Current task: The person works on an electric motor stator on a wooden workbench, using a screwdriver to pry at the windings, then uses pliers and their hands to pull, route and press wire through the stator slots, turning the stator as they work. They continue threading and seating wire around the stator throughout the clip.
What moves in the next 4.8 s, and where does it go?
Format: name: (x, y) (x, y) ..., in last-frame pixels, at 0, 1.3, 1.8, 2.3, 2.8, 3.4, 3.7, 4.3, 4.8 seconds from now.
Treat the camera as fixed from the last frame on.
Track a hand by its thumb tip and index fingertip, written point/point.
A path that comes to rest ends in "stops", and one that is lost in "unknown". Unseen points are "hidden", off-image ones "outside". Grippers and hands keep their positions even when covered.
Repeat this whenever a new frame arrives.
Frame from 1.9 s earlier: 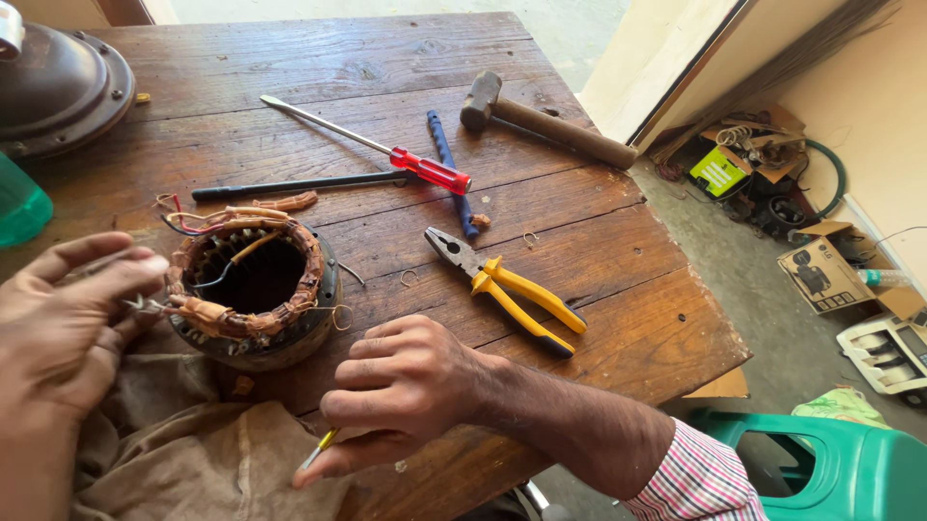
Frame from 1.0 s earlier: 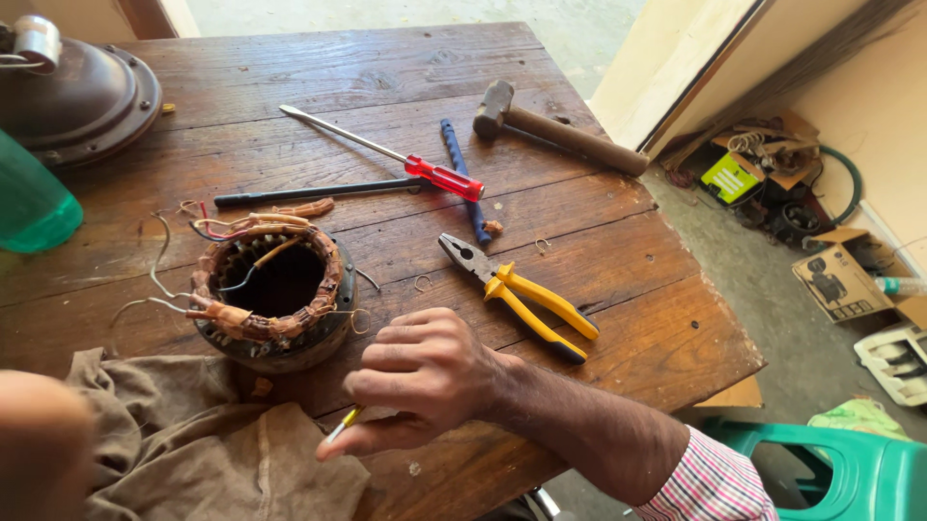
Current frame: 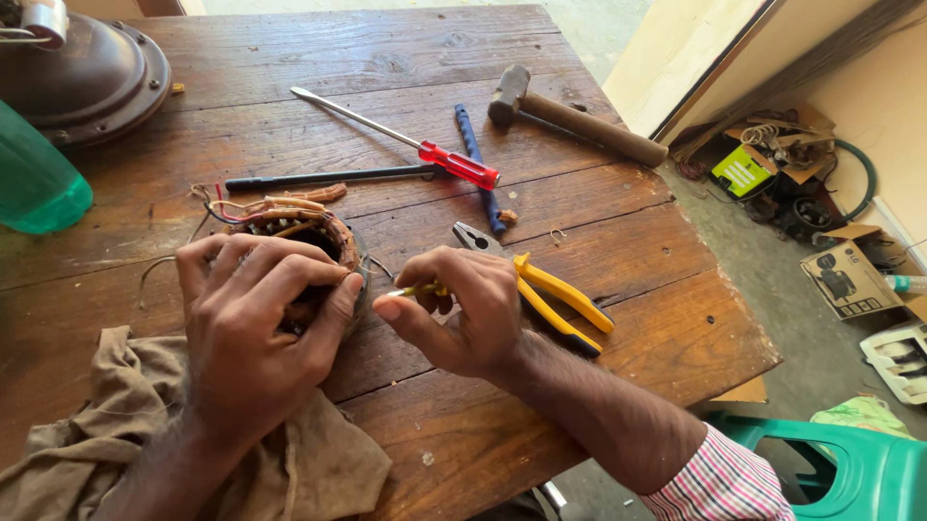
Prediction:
small yellow screwdriver: (424, 289) (451, 290) (429, 324) (427, 306) (407, 296) (384, 283) (385, 273) (382, 279) (367, 276)
left hand: (357, 283)/(338, 279) (352, 296)/(339, 267) (352, 297)/(340, 275) (357, 295)/(351, 279) (367, 334)/(356, 316) (372, 329)/(353, 319) (365, 327)/(344, 321) (346, 305)/(323, 285) (347, 284)/(322, 288)
right hand: (376, 311)/(408, 287) (403, 261)/(406, 261) (368, 312)/(372, 295) (375, 285)/(368, 264) (420, 249)/(401, 241) (383, 288)/(381, 278) (385, 280)/(387, 268) (383, 291)/(382, 269) (367, 287)/(362, 261)

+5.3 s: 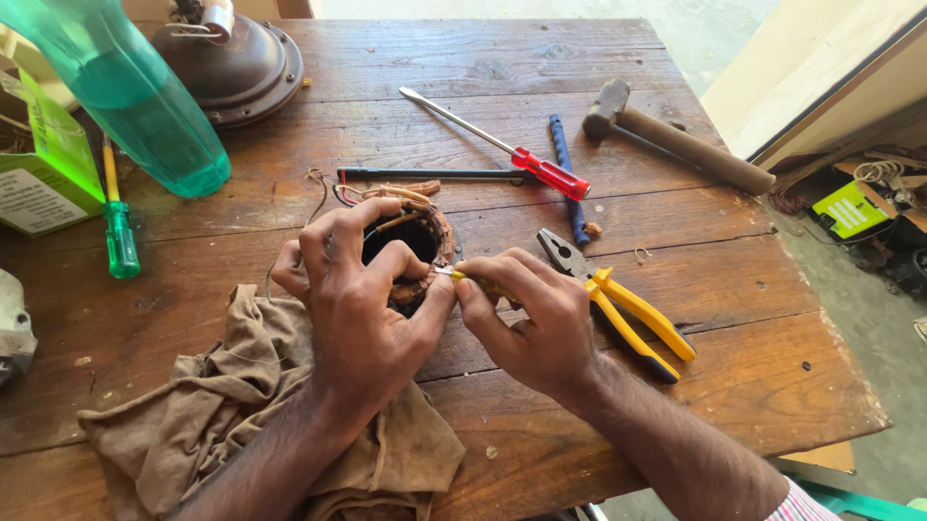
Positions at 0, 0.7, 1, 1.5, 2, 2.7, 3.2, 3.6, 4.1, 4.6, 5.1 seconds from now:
small yellow screwdriver: (469, 278) (492, 279) (487, 283) (489, 281) (489, 280) (493, 274) (487, 276) (482, 280) (460, 274) (467, 276) (486, 279)
left hand: (449, 284)/(420, 282) (446, 281)/(427, 279) (443, 285)/(430, 270) (446, 282)/(436, 270) (444, 288)/(435, 274) (445, 267)/(430, 262) (441, 266)/(437, 255) (441, 267)/(430, 255) (438, 276)/(435, 263) (441, 285)/(437, 262) (440, 290)/(434, 246)
right hand: (465, 283)/(464, 264) (469, 276)/(483, 265) (469, 285)/(476, 269) (475, 289)/(479, 277) (477, 287)/(481, 271) (477, 274)/(481, 262) (470, 282)/(467, 262) (472, 286)/(468, 269) (466, 290)/(467, 267) (472, 288)/(474, 270) (475, 284)/(478, 267)

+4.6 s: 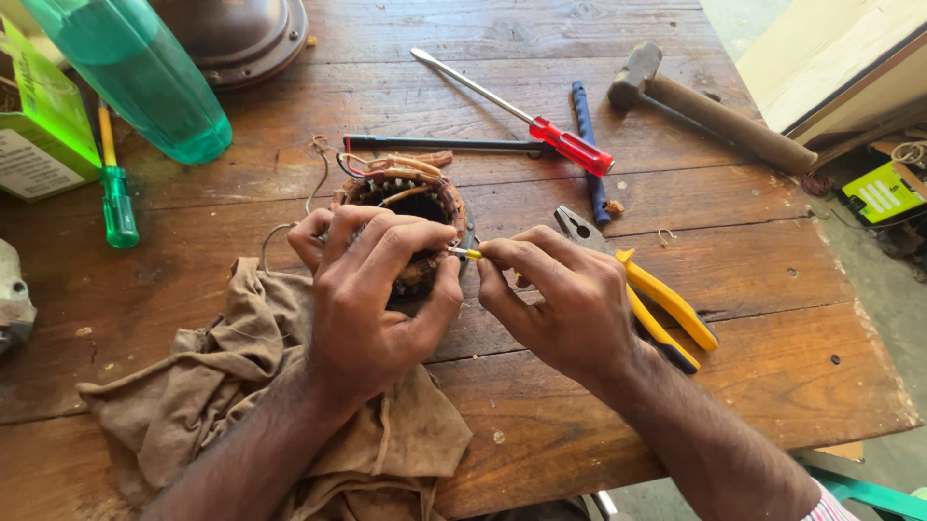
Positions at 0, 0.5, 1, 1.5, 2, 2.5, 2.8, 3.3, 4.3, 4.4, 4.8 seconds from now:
small yellow screwdriver: (481, 255) (501, 258) (496, 261) (499, 262) (487, 263) (488, 262) (488, 263) (491, 264) (511, 274) stops
left hand: (452, 263)/(449, 238) (451, 269)/(446, 221) (452, 269)/(445, 226) (452, 268)/(443, 248) (455, 270)/(442, 260) (459, 267)/(443, 256) (460, 268)/(444, 256) (459, 270)/(443, 257) (466, 262)/(429, 251) stops
right hand: (486, 267)/(488, 248) (489, 263)/(493, 245) (491, 269)/(493, 249) (488, 264)/(493, 254) (487, 273)/(495, 256) (488, 273)/(498, 254) (489, 275)/(498, 255) (486, 271)/(495, 254) (488, 258)/(492, 247) (489, 254)/(492, 243) (489, 247)/(491, 236)

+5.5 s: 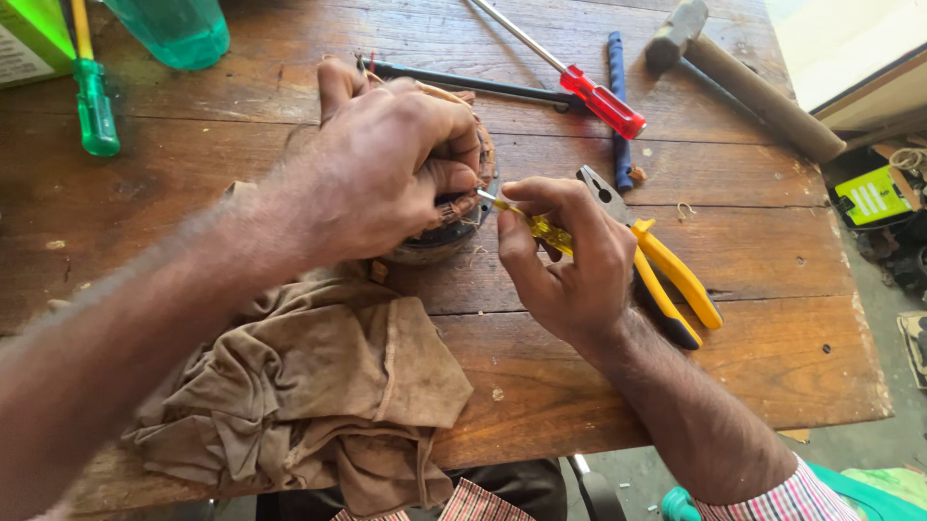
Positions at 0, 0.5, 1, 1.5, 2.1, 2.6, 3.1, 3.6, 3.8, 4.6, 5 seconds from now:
motor stator with copper windings: (423, 185) (422, 182) (431, 180) (428, 166) (423, 166) (416, 169) (417, 162) stops
small yellow screwdriver: (530, 223) (529, 225) (550, 224) (522, 228) (528, 226) (562, 191) (531, 224) (563, 214) (564, 221) (564, 242) (570, 241)
thin binding wire: hidden hidden hidden hidden hidden (497, 185) (518, 194) (524, 217) (561, 202) hidden hidden
left hand: (472, 185)/(465, 185) (451, 195)/(467, 179) (489, 172)/(490, 153) (497, 170)/(494, 152) (488, 135)/(468, 136) (485, 195)/(477, 169) (508, 185)/(501, 173) (531, 298)/(558, 257) (552, 369)/(588, 319) (495, 208)/(498, 188) (526, 240)/(530, 223)
right hand: (508, 211)/(518, 187) (506, 217)/(517, 189) (517, 213)/(530, 181) (476, 220)/(482, 186) (480, 213)/(489, 191) (511, 188)/(527, 176) (490, 219)/(502, 182) (501, 209)/(500, 192) (516, 198)/(510, 179) (503, 212)/(503, 177) (516, 219)/(507, 185)

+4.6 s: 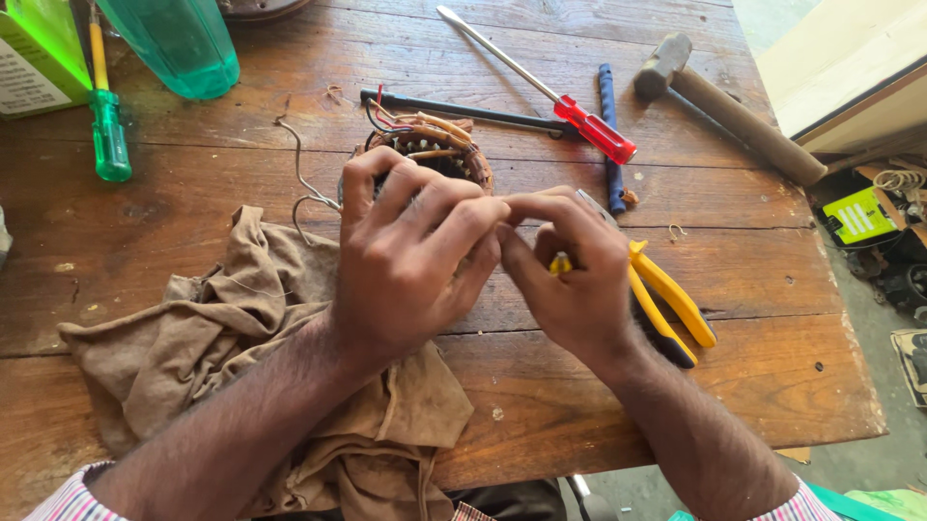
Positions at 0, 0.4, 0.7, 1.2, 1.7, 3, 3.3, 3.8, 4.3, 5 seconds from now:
small yellow screwdriver: (561, 263) (567, 262) (578, 247) (596, 222) (602, 221) (557, 242) (546, 276) (517, 282) hidden hidden
thin binding wire: hidden hidden hidden (515, 231) (578, 195) (537, 197) (523, 204) (502, 215) (496, 216) (487, 218)
left hand: (494, 232)/(497, 213) (525, 262)/(528, 247) (525, 296)/(553, 262) (475, 213)/(481, 196) (507, 230)/(487, 173) (481, 236)/(475, 142) (485, 220)/(488, 206) (467, 186)/(461, 180) (454, 186)/(450, 193) (464, 194)/(456, 188)
right hand: (501, 235)/(501, 202) (514, 241)/(505, 210) (510, 252)/(500, 211) (535, 233)/(521, 227) (630, 182)/(593, 223) (585, 174)/(547, 218) (606, 195)/(563, 217) (509, 236)/(531, 164) (524, 220)/(508, 183) (489, 235)/(494, 221)

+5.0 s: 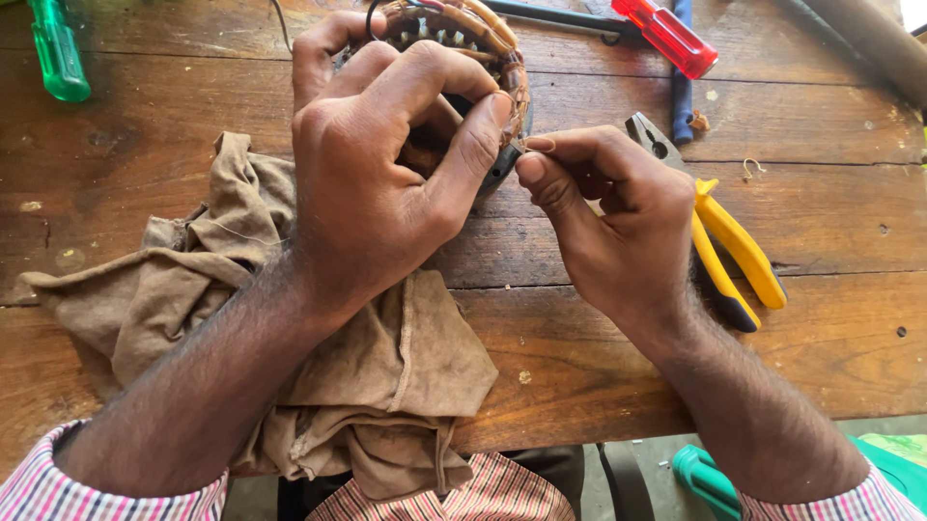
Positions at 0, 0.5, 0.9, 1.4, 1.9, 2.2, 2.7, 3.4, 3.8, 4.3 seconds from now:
small yellow screwdriver: hidden (612, 201) (613, 190) (613, 176) (614, 161) (587, 170) (590, 182) (545, 151) (612, 163) (587, 166)
thin binding wire: (524, 145) (517, 169) (518, 166) (518, 149) hidden hidden hidden (548, 148) (548, 124) (484, 76)
left hand: (499, 110)/(487, 102) (508, 174)/(489, 119) (512, 178)/(490, 127) (519, 184)/(490, 125) (494, 115)/(484, 112) (506, 114)/(491, 99) (484, 132)/(480, 103) (533, 187)/(490, 129) (510, 164)/(485, 128) (487, 93)/(469, 123)
right hand: (525, 167)/(533, 149) (527, 161)/(539, 138) (525, 159)/(537, 146) (533, 142)/(540, 135) (559, 116)/(554, 85) (532, 148)/(560, 142) (529, 161)/(545, 159) (537, 146)/(551, 128) (549, 130)/(566, 138) (536, 141)/(563, 153)

